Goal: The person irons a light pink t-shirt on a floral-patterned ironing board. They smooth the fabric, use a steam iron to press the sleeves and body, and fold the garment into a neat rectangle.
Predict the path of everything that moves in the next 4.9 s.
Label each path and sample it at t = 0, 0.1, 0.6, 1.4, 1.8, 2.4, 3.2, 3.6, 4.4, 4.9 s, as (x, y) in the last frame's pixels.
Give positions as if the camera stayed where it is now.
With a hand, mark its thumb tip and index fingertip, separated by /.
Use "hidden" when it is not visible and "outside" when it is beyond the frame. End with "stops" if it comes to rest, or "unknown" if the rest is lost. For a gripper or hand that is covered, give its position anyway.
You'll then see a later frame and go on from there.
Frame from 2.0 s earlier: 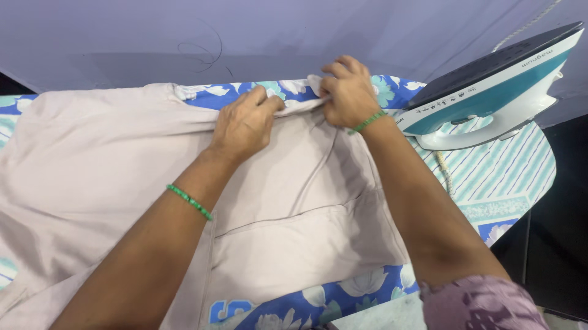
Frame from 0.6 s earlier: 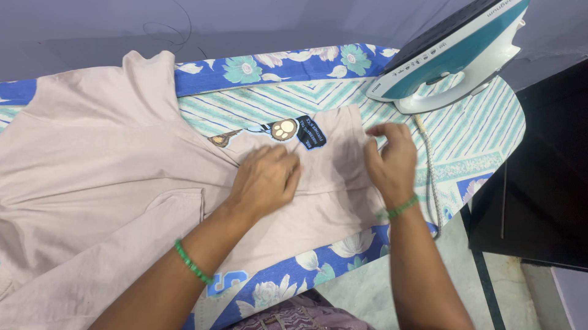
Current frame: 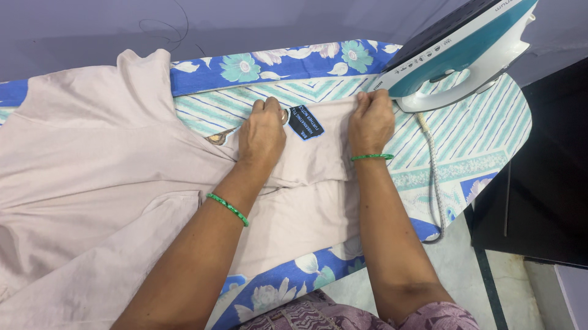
light pink t-shirt: (175, 183) (175, 182) (175, 185) (188, 194) (184, 210) (193, 214) (196, 202) (190, 215) (207, 208) (211, 211)
left hand: (281, 112)/(276, 109) (287, 121)/(281, 109) (309, 160)/(293, 121) (183, 134)/(193, 123) (100, 157)/(104, 156) (181, 163)/(169, 144) (93, 172)/(82, 150) (80, 208)/(90, 192) (23, 170)/(5, 147) (61, 190)/outside
right hand: (362, 94)/(369, 99) (358, 100)/(367, 96) (311, 134)/(335, 108) (239, 173)/(238, 162) (242, 176)/(225, 165) (230, 171)/(222, 148) (207, 159)/(203, 141) (113, 205)/(109, 181) (117, 245)/(91, 252) (110, 251)/(76, 238)

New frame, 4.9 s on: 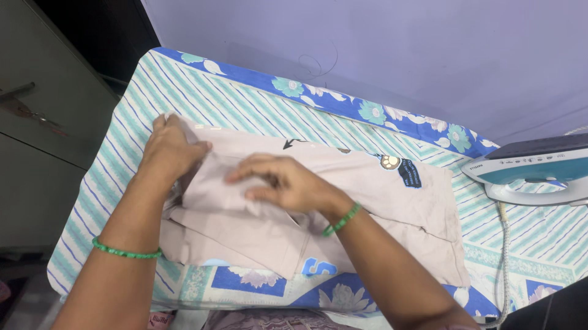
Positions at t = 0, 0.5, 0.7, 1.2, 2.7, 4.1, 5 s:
light pink t-shirt: (308, 206) (302, 202) (299, 200) (308, 198) (310, 201) (296, 203) (327, 169)
left hand: (208, 147)/(171, 120) (226, 147)/(215, 130) (228, 152)/(213, 142) (211, 145)/(202, 134) (301, 191)/(315, 182) (333, 205)/(336, 173) (388, 236)/(410, 199)
right hand: (248, 202)/(231, 182) (309, 149)/(310, 137) (291, 182)/(302, 174) (284, 172)/(294, 136) (374, 209)/(376, 202) (376, 199)/(401, 178) outside

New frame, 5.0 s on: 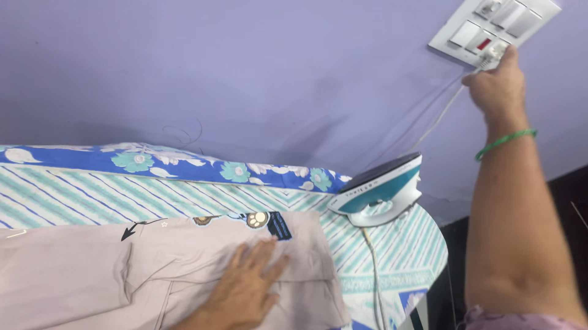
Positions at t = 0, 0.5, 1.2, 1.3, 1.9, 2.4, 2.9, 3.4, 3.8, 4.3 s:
light pink t-shirt: (165, 280) (165, 280) (165, 280) (165, 280) (145, 308) (154, 307) (180, 292) (189, 289) stops
left hand: (278, 299)/(289, 252) (290, 300)/(300, 260) (290, 308)/(301, 265) (288, 306)/(299, 264) (34, 316)/(42, 295) outside outside outside (18, 285)/(18, 260) (29, 279)/outside
right hand: (467, 78)/(505, 45) (458, 47)/(477, 20) (431, 52)/(449, 28) (412, 57)/(430, 29) (106, 289)/(83, 265) (38, 314)/(18, 306) outside/(8, 317) (77, 327)/(41, 296) (95, 323)/(76, 313) outside

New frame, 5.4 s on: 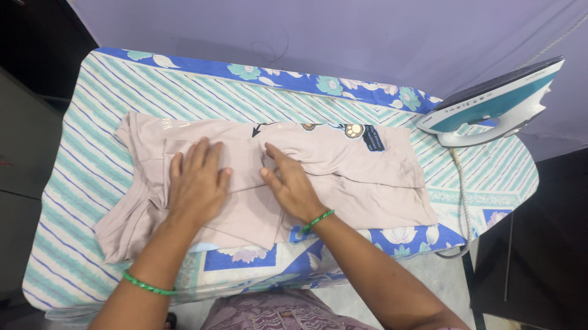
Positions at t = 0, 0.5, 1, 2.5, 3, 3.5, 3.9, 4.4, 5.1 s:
light pink t-shirt: (266, 183) (287, 179) (284, 182) (226, 182) stops
teal and white steam iron: (492, 108) (492, 108) (492, 108) (492, 108) (492, 108) (496, 111) (484, 116) (453, 157) (426, 155)
left hand: (228, 170)/(218, 141) (201, 160)/(197, 144) (215, 139)/(216, 134) unknown
right hand: (261, 173)/(268, 144) (234, 164)/(230, 125) (228, 178)/(245, 181) outside outside (486, 143)/(490, 128) (465, 145)/(478, 136) (471, 150)/(466, 137) (436, 159)/(439, 133)

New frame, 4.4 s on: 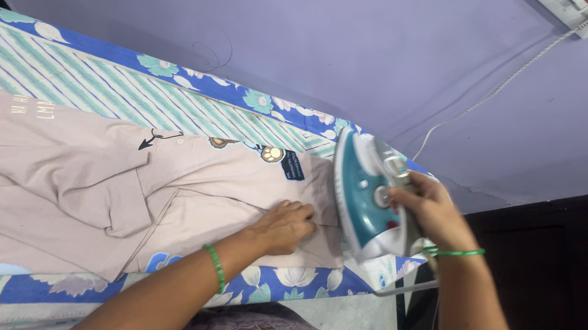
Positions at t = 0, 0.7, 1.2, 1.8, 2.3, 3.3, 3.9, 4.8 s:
teal and white steam iron: (375, 197) (351, 193) (306, 227) (209, 188) (204, 192) (224, 199) (377, 192) (419, 198)
left hand: (296, 234)/(309, 235) (215, 197)/(221, 195) (185, 163)/(191, 155) (122, 123)/(130, 115) (122, 122)/(130, 113) (136, 133)/(132, 130) (235, 208)/(231, 174) (68, 177)/(58, 156)
right hand: (391, 191)/(389, 178) (360, 197)/(367, 172) (333, 232)/(320, 202) (225, 181)/(223, 154) (217, 182)/(216, 156) (232, 190)/(231, 166) (401, 205)/(408, 184) (372, 210)/(383, 203)

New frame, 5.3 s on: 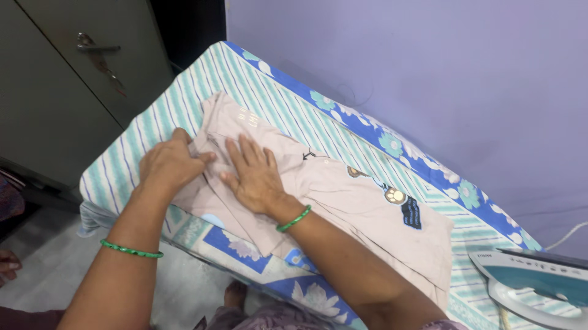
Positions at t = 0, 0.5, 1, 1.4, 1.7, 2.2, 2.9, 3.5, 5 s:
light pink t-shirt: (303, 206) (360, 223) (388, 249) (387, 256) stops
teal and white steam iron: (537, 284) (537, 284) (537, 284) (537, 284) (566, 309) (480, 244) (472, 236) (458, 307) outside
left hand: (213, 156)/(184, 140) (344, 205)/(346, 175) (392, 263)/(401, 243) (368, 261)/(383, 235) (325, 299)/(347, 281) (363, 289)/(377, 277) (355, 279)/(372, 271) (365, 237)/(370, 208) (386, 246)/(390, 218)
right hand: (221, 172)/(230, 135) (380, 166)/(346, 168) (425, 260)/(408, 249) (472, 298)/(484, 290) (512, 328)/outside (510, 264)/(521, 231) (492, 235)/(487, 213) (455, 307)/(478, 290) outside

